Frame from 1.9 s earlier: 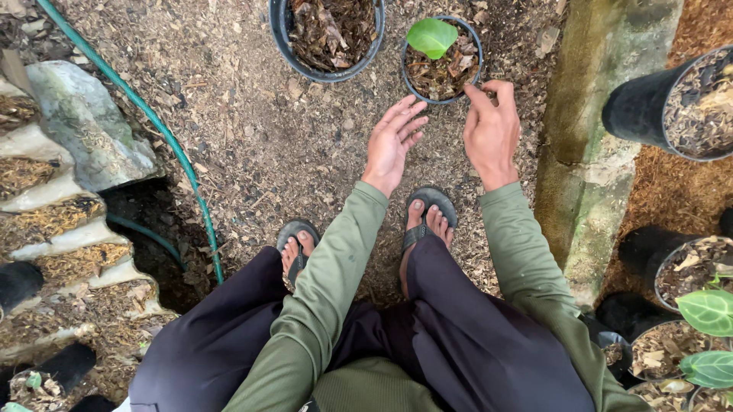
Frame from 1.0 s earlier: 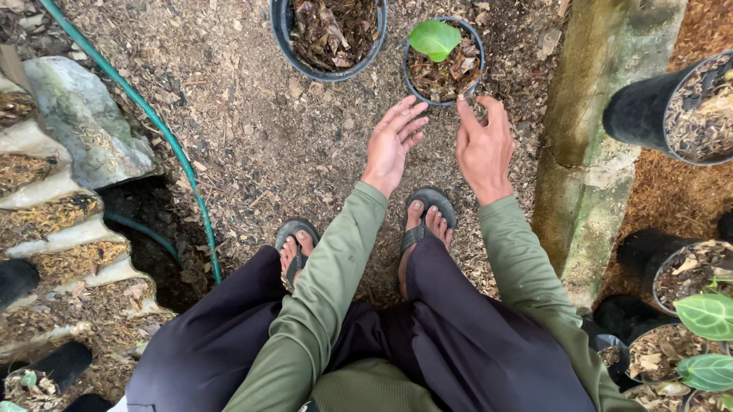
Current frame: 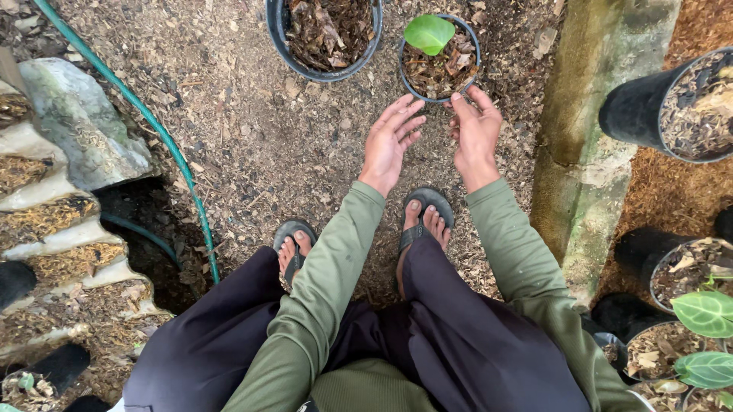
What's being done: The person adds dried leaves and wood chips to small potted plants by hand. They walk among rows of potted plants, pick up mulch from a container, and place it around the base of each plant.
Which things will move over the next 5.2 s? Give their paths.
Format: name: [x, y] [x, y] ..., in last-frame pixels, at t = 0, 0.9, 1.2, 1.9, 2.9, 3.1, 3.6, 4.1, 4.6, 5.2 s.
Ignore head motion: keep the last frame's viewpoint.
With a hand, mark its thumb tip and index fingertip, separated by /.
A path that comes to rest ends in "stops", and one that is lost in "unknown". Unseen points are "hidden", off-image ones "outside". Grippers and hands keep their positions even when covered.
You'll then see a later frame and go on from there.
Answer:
small black pot with a small-leaf seedling: [440, 59] [440, 61] [441, 60] [440, 51] [437, 44] stops
left hand: [401, 111]/[411, 96] [400, 110]/[410, 95] [400, 109]/[409, 94] [385, 79]/[390, 61] [394, 94]/[404, 75] [395, 92]/[404, 73] [394, 96]/[403, 77] [395, 101]/[405, 85] stops
right hand: [455, 97]/[464, 85] [490, 35]/[486, 28] [472, 25]/[469, 24] [476, 70]/[476, 71] [446, 90]/[445, 93] [443, 97]/[444, 99] [438, 60]/[440, 60] [350, 27]/[339, 8] [354, 24]/[348, 24] [352, 18]/[350, 18]

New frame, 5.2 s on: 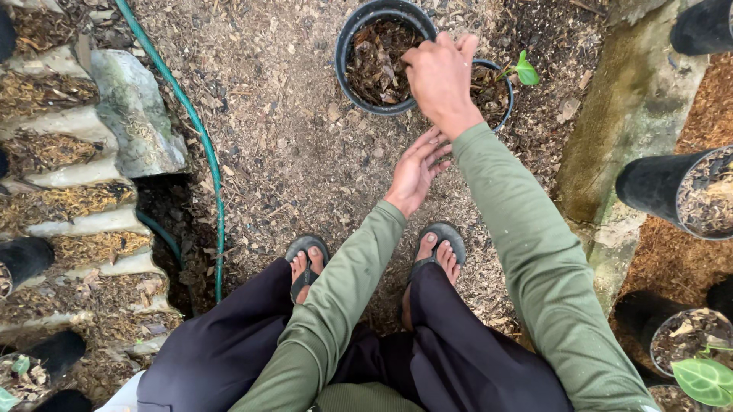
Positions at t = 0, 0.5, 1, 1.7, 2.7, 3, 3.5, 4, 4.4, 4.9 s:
pinch of dried leaf mulch: hidden [414, 54] [454, 70] [497, 102] [489, 101] hidden hidden hidden hidden hidden
right hand: [410, 64]/[408, 64] [410, 61]/[416, 44] [452, 86]/[452, 69] [496, 107]/[501, 95] [495, 116]/[489, 102] [495, 124]/[486, 102] [498, 131]/[488, 116] [510, 126]/[507, 110] [507, 127]/[511, 116] [510, 126]/[516, 113]

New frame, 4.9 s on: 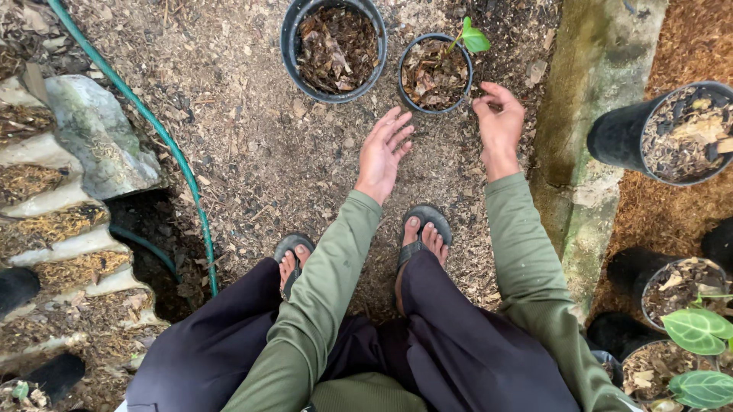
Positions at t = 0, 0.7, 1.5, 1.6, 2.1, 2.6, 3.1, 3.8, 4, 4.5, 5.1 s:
small black pot with a small-leaf seedling: [435, 73] [433, 74] [446, 86] [449, 85] [443, 69] outside outside hidden hidden hidden hidden
left hand: [389, 123]/[397, 108] [394, 102]/[394, 85] [400, 105]/[402, 85] [402, 105]/[403, 85] [387, 94]/[392, 71] [338, 40]/[339, 6] outside unknown
right hand: [476, 97]/[480, 83] [465, 89]/[460, 91] [476, 110]/[478, 112] [481, 109]/[483, 112] [482, 95]/[482, 95] [454, 16]/[452, 21] outside unknown

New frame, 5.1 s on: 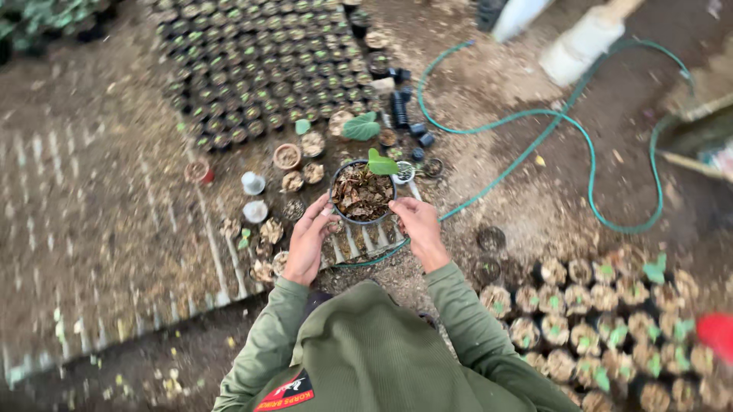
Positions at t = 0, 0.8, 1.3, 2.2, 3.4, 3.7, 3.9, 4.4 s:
small black pot with a small-leaf seedling: [362, 192] [244, 271] [127, 405] outside outside outside outside outside
left hand: [325, 213]/[328, 196] [230, 323]/[222, 305] outside outside outside outside outside outside
right hand: [391, 205]/[391, 205] [278, 251]/[279, 248] [166, 361]/[169, 354] outside outside outside outside outside

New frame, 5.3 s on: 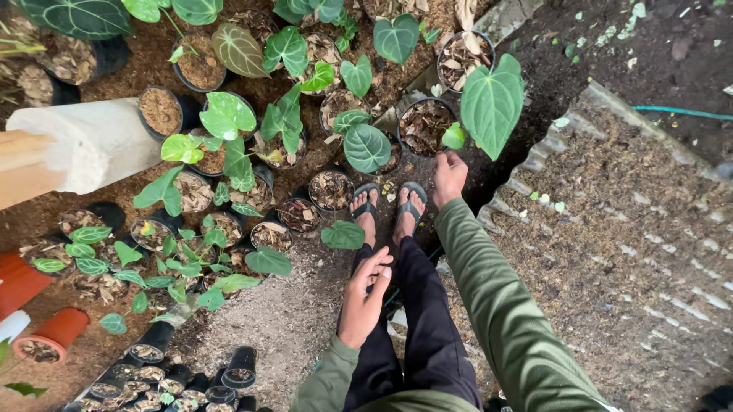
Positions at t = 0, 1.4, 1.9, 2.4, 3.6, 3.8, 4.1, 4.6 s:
small black pot with a small-leaf seedling: [428, 127] [402, 107] [418, 109] [424, 114] [592, 77] [592, 34] outside outside
left hand: [389, 272]/[388, 249] [375, 259]/[373, 240] [377, 258]/[375, 240] [383, 253]/[383, 235] [518, 179]/[517, 153] [537, 167]/[533, 142] [522, 154]/[515, 129] [505, 150]/[498, 129]
right hand: [439, 153]/[437, 154] [423, 133]/[422, 131] [437, 132]/[435, 129] [442, 135]/[441, 137] [568, 108]/[563, 112] [564, 75]/[557, 83] [557, 42]/[551, 52] [540, 38]/[535, 40]

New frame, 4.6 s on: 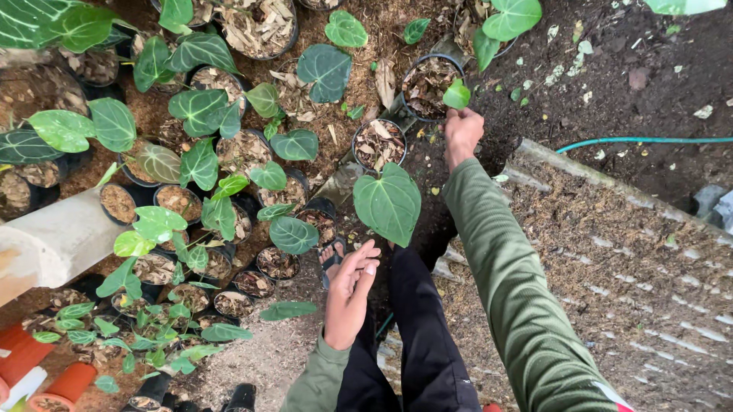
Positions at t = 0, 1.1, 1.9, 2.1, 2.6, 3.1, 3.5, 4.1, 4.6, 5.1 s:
black pot with a large heart-shaped leaf: [379, 145] [379, 144] [336, 135] [271, 193] outside outside outside outside outside outside
left hand: [373, 268]/[372, 242] [357, 268]/[356, 244] [294, 317]/[291, 281] [235, 372]/[233, 320] outside outside outside outside outside outside
right hand: [452, 111]/[449, 112] [402, 155]/[408, 143] [424, 130]/[398, 125] [404, 157]/[377, 134] outside outside outside outside outside outside

